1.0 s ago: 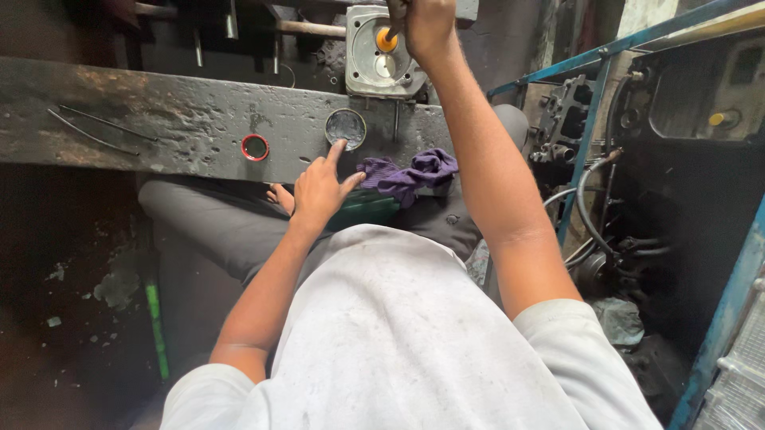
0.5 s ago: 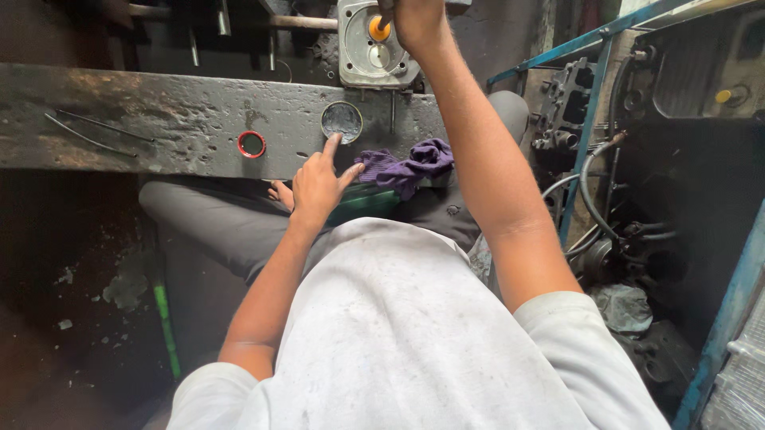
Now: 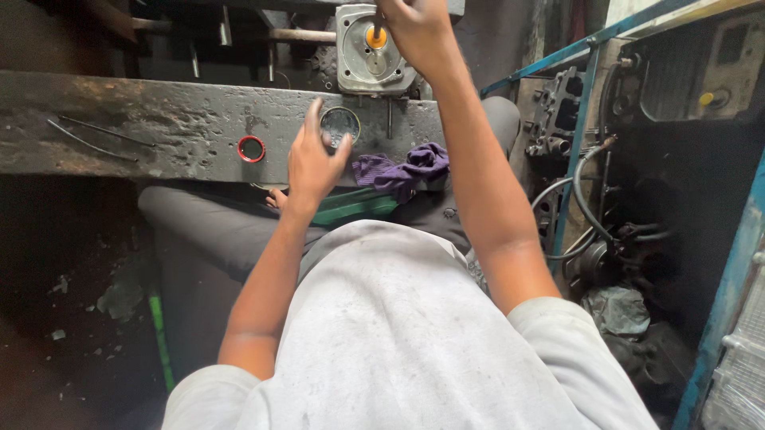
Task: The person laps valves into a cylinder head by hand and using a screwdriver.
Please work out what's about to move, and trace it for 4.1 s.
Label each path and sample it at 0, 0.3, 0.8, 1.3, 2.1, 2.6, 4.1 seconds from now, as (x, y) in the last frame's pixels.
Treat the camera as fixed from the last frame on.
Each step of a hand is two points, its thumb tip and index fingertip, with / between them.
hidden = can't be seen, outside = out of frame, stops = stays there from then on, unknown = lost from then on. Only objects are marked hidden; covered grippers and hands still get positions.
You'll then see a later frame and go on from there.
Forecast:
left hand: (349, 139)/(323, 99) (353, 81)/(360, 40) (356, 69)/(361, 34) (356, 73)/(362, 31) (355, 65)/(365, 26) (355, 70)/(364, 28) (351, 68)/(363, 37)
right hand: outside/(391, 15) (379, 3)/outside outside outside outside outside outside

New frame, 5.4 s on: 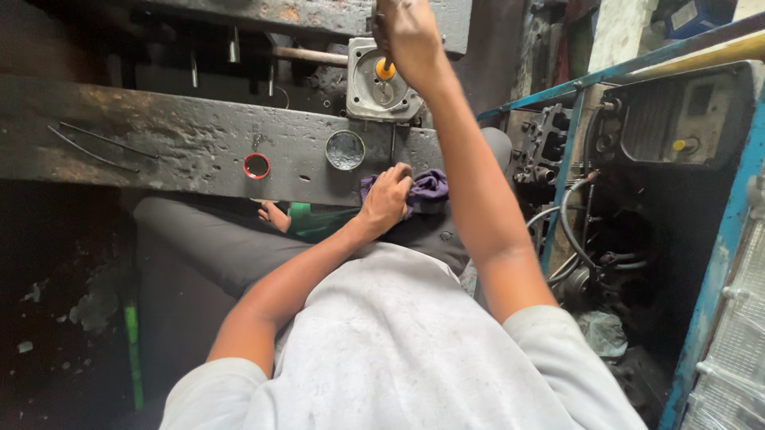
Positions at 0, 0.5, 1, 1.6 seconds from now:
right hand: outside/(392, 25) (397, 1)/(396, 44) (398, 4)/(401, 41) (389, 10)/(390, 49)

